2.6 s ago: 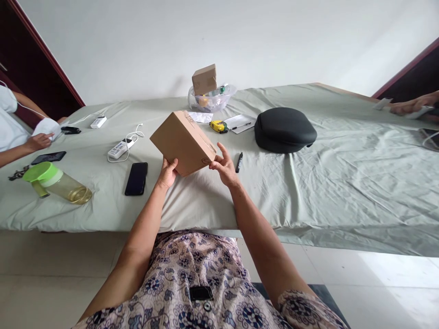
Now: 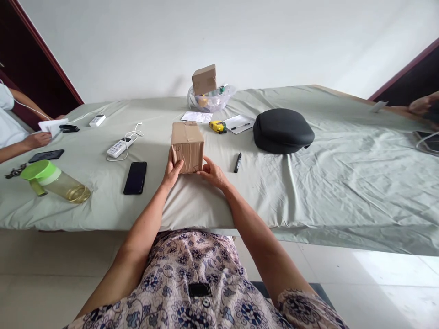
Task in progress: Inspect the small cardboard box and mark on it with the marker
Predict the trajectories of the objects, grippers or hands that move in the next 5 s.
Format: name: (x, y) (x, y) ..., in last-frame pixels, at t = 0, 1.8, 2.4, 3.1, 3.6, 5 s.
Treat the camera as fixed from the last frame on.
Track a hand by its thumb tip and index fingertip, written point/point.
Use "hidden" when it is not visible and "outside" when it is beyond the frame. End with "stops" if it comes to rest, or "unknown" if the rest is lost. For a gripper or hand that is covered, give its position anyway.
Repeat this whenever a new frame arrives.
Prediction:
small brown cardboard box: (187, 147) (196, 146) (196, 143) (195, 151) (201, 153) (194, 149)
right hand: (196, 172)/(198, 156) (197, 167)/(202, 153) (225, 152)/(224, 151) (220, 160)/(218, 161) (210, 160)/(221, 148) (218, 152)/(217, 148)

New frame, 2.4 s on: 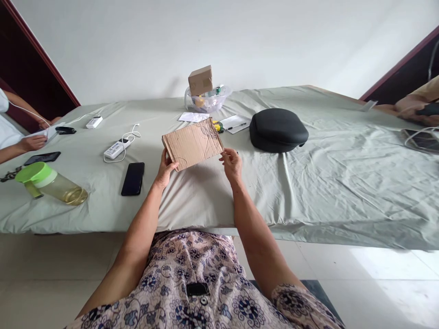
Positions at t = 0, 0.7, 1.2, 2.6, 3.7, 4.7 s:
small brown cardboard box: (193, 143) (192, 151) (198, 153) (191, 149) stops
black marker pen: (234, 161) (234, 161) (234, 161) (234, 161) (239, 148) (223, 162)
left hand: (177, 163)/(169, 146) (175, 169)/(172, 150) (185, 167)/(177, 149) (175, 159)/(167, 148) stops
right hand: (222, 152)/(221, 151) (217, 159)/(215, 160) (207, 159)/(218, 147) (215, 152)/(214, 148) (233, 148)/(236, 145) (213, 159)/(211, 157)

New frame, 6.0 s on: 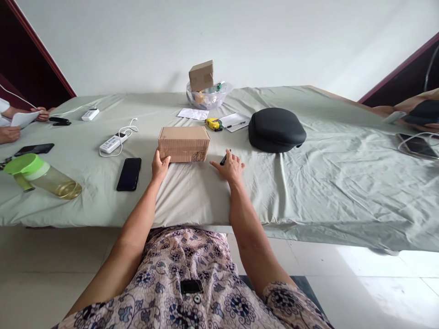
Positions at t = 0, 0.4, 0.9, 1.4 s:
left hand: (170, 156)/(162, 148) (167, 161)/(163, 156) (166, 162)/(164, 157) (162, 166)/(164, 158)

